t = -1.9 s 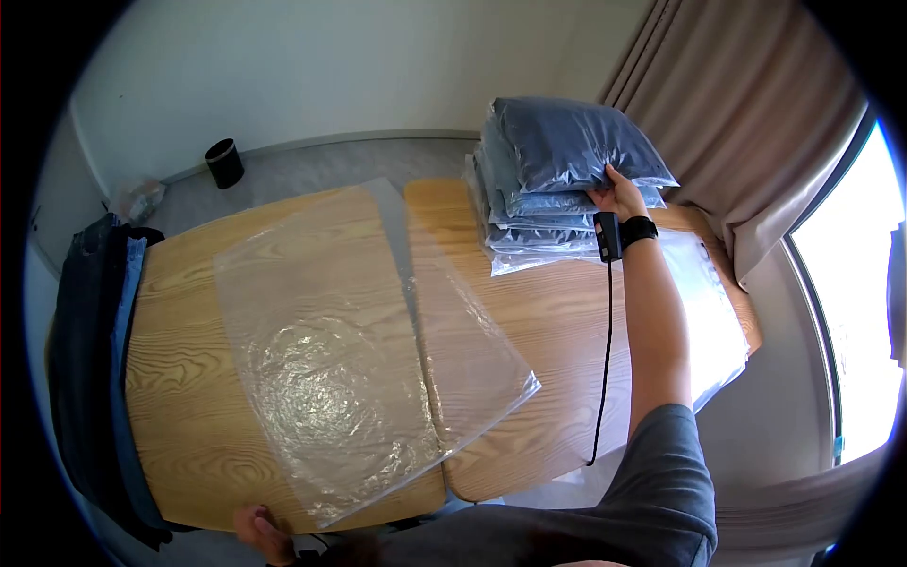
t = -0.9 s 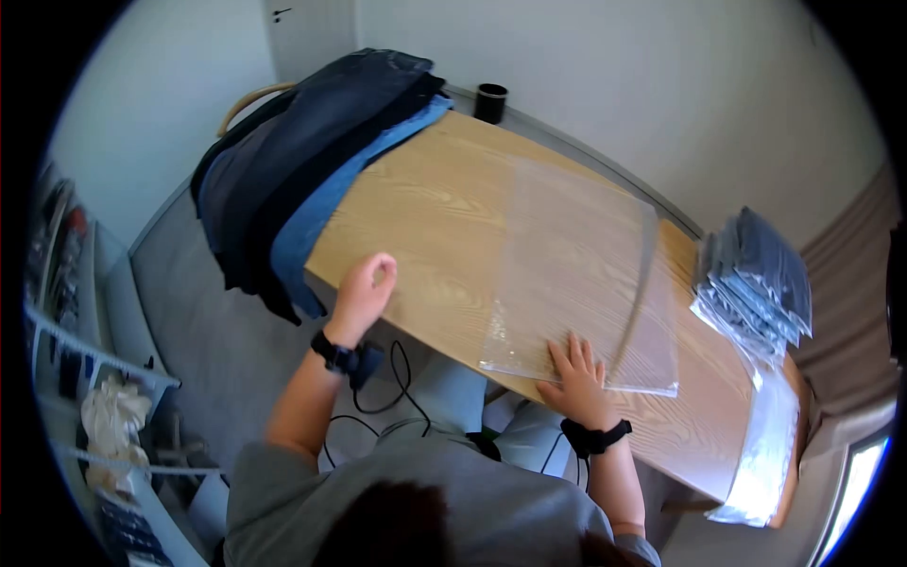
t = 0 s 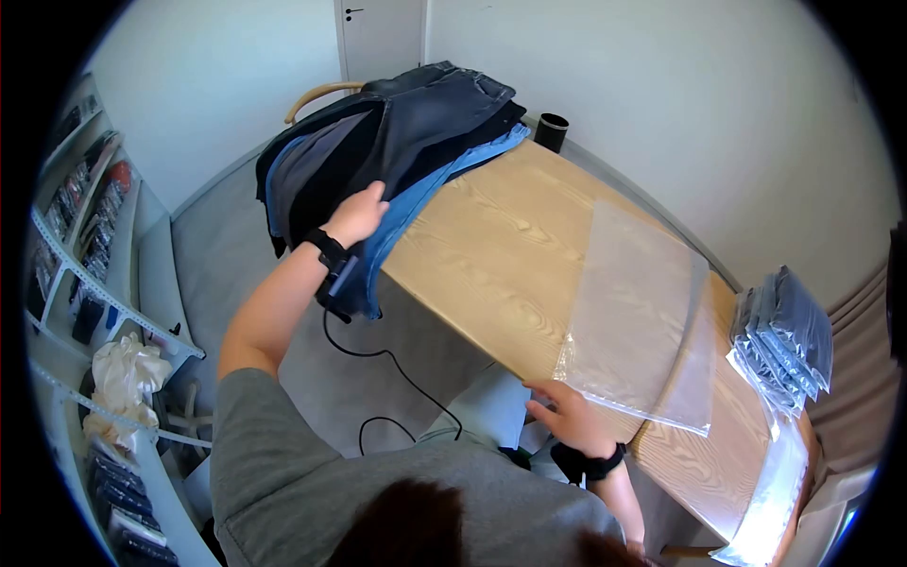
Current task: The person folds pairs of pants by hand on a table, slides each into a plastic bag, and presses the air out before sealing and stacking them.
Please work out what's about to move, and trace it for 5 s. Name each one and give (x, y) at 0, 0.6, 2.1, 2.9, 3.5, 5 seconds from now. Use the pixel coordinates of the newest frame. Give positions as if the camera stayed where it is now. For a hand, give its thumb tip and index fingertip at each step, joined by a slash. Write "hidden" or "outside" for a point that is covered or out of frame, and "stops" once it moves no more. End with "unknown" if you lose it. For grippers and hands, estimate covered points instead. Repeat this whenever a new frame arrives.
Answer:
dark gray jeans with leopard-print waistband lining: (414, 128) (422, 202) (448, 272) (452, 278) (353, 315) (377, 225)
left hand: (386, 202)/(376, 194) (455, 399)/(457, 369) (451, 315)/(432, 335) (442, 195)/(436, 185) (181, 313)/(162, 279) (370, 285)/(364, 252)
right hand: (529, 403)/(528, 383) (456, 318)/(461, 324) (507, 300)/(507, 299) (518, 296)/(509, 306) (488, 263)/(478, 243) (356, 299)/(363, 260)

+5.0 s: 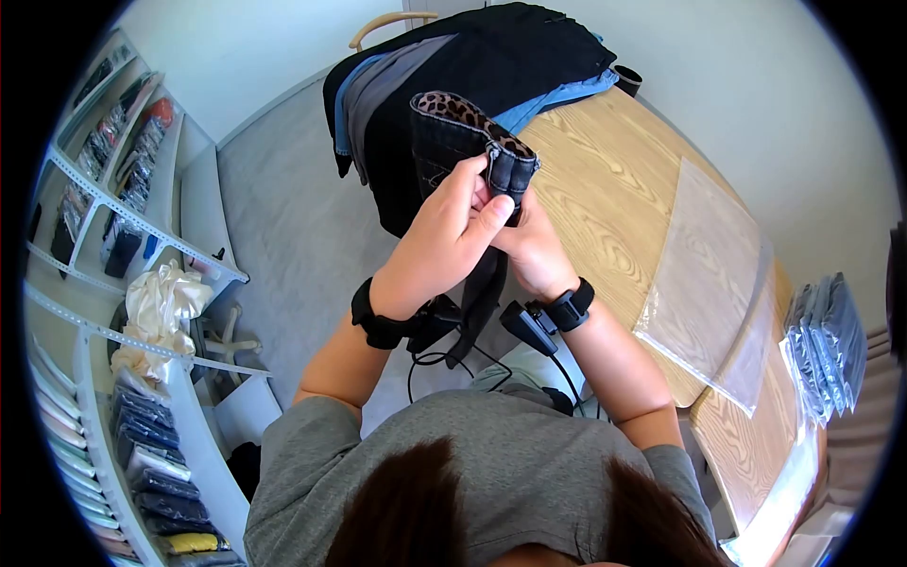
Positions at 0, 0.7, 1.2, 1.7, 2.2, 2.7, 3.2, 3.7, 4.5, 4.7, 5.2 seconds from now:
dark gray jeans with leopard-print waistband lining: (456, 149) (445, 251) (388, 191) (268, 261) (636, 321) (710, 342) (698, 352) (694, 353) (714, 369) (711, 369) (708, 363)
left hand: (503, 195)/(493, 160) (410, 233)/(404, 206) (312, 141)/(305, 102) unknown
right hand: (476, 211)/(481, 170) (460, 237)/(443, 206) (477, 272)/(482, 233) (476, 289)/(473, 279) (780, 403)/(789, 384) (800, 408)/(801, 398) (771, 464)/(765, 474) (827, 432)/(825, 430) (776, 464)/(772, 469) (774, 470)/(773, 472) (776, 460)/(773, 463)

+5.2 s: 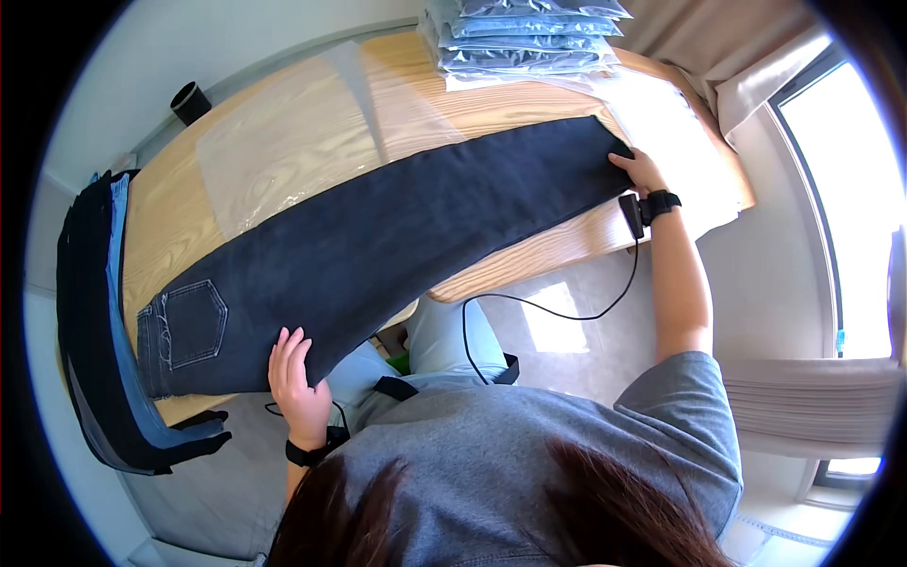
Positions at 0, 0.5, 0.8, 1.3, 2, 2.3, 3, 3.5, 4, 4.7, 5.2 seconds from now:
dark gray jeans with leopard-print waistband lining: (383, 238) (325, 278) (296, 289) (292, 298) (282, 279) (283, 279) (272, 275) (271, 272) (384, 236) (410, 227) (427, 218)
left hand: (306, 367)/(307, 339) (322, 367)/(319, 334) (323, 378)/(308, 337) (254, 389)/(228, 353) (225, 349)/(217, 343) (225, 342)/(221, 351) (223, 327)/(223, 355) (314, 336)/(285, 293) (322, 321)/(315, 281) stops
right hand: (608, 149)/(611, 149) (469, 257)/(463, 220) (367, 347)/(321, 321) (375, 324)/(338, 314) (393, 281)/(386, 268) (383, 256)/(394, 251) (281, 310)/(300, 297) (293, 290)/(301, 287) (598, 173)/(619, 166) (627, 166)/(631, 164) (596, 170)/(585, 169)

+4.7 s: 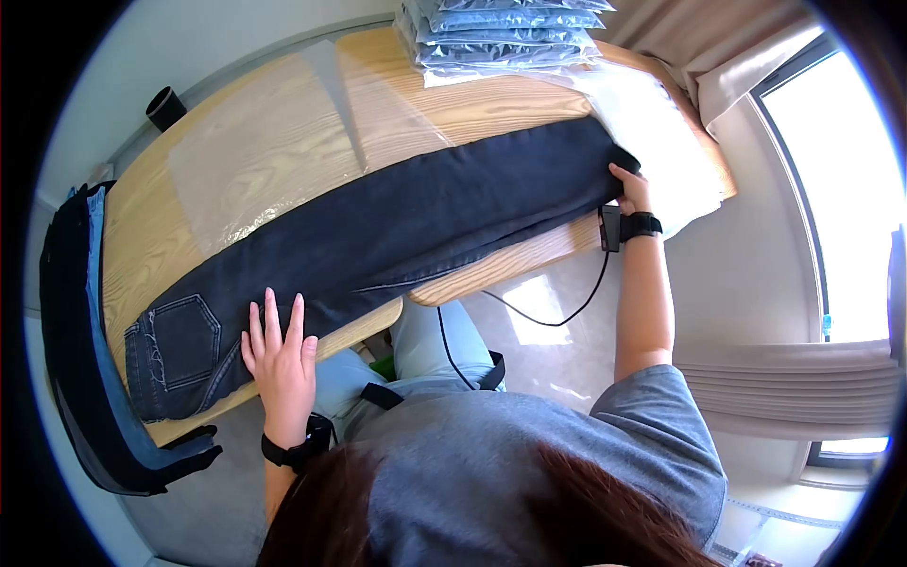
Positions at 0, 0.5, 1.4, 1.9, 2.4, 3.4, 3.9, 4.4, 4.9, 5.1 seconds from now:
dark gray jeans with leopard-print waistband lining: (390, 234) (407, 224) (250, 300) (249, 303) (250, 300) (272, 294) (271, 288) (256, 297) (245, 298) (248, 301)
left hand: (305, 334)/(296, 295) (307, 333)/(296, 294) (306, 336)/(266, 303) (306, 341)/(247, 307) (305, 345)/(297, 312) (302, 348)/(300, 317) stops
right hand: (610, 161)/(614, 158) (580, 167)/(568, 166) (373, 282)/(328, 259) (370, 283)/(332, 271) (323, 296)/(315, 271) (418, 149)/(415, 141) (394, 157)/(406, 151) (283, 206)/(324, 195) (281, 221)/(293, 208) (282, 210)/(288, 194)

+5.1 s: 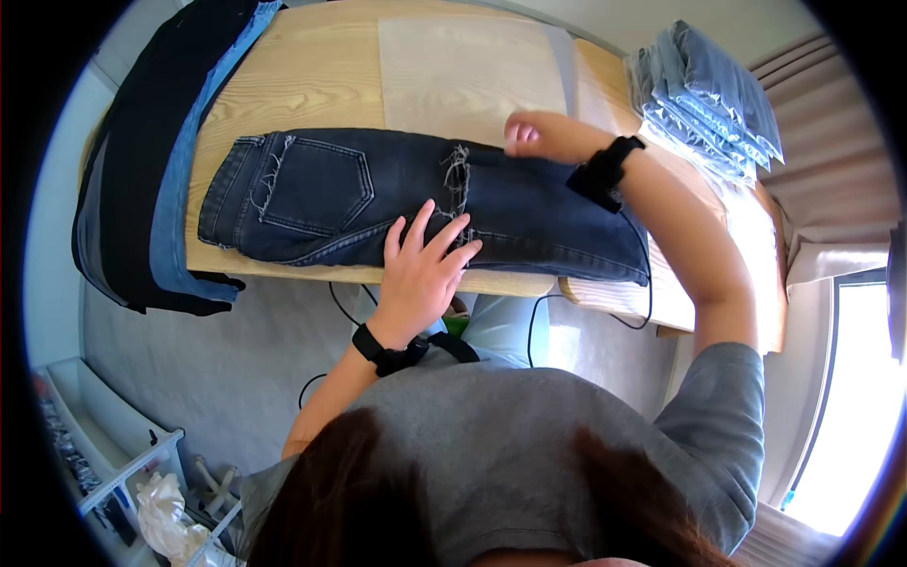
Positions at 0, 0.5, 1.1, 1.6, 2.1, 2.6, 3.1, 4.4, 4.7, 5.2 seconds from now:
dark gray jeans with leopard-print waistband lining: (425, 196) (411, 196) (413, 194) (409, 194) (418, 200) (434, 199) (584, 198) (579, 209) (582, 213) (557, 211)
left hand: (459, 266)/(475, 244) (382, 255)/(384, 232) (428, 255)/(435, 216) (428, 252)/(434, 218) (288, 242)/(267, 220) (224, 179)/(233, 186) (631, 282)/(641, 248) (571, 235)/(584, 223) (561, 255)/(576, 231) (503, 258)/(522, 204)
right hand: (509, 146)/(512, 136) (478, 265)/(479, 204) (492, 227)/(499, 188) (481, 250)/(473, 206) (457, 260)/(466, 207) (458, 259)/(471, 207) (481, 254)/(493, 211) (495, 271)/(512, 244) (624, 277)/(650, 246) (611, 267)/(633, 230)

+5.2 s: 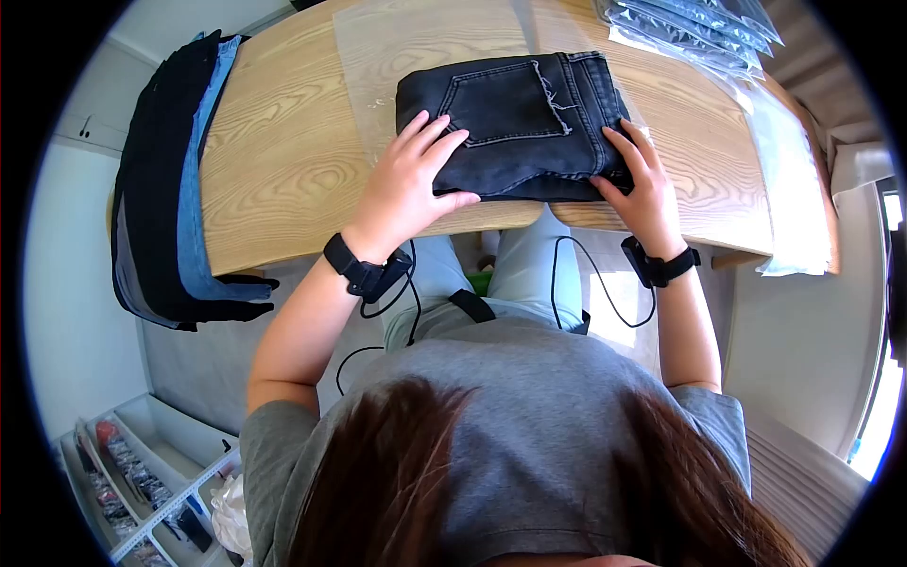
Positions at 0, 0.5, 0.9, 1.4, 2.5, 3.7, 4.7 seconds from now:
dark gray jeans with leopard-print waistband lining: (510, 128) (509, 127) (519, 129) (523, 127) (502, 115) (499, 146) (506, 147)
clear plastic bag: (787, 177) (787, 177) (787, 177) (787, 177) (787, 177) (797, 181) (829, 165)
left hand: (467, 189)/(466, 129) (457, 160)/(459, 135) (423, 167)/(453, 134) (425, 182)/(467, 146) (421, 176)/(391, 137) (410, 186)/(387, 158) (412, 185)/(389, 158)
right hand: (597, 176)/(607, 128) (602, 146)/(590, 102) (651, 176)/(629, 143) (631, 151)/(626, 160) (630, 119)/(620, 115) (777, 209)/(781, 211) (851, 206)/(849, 202)

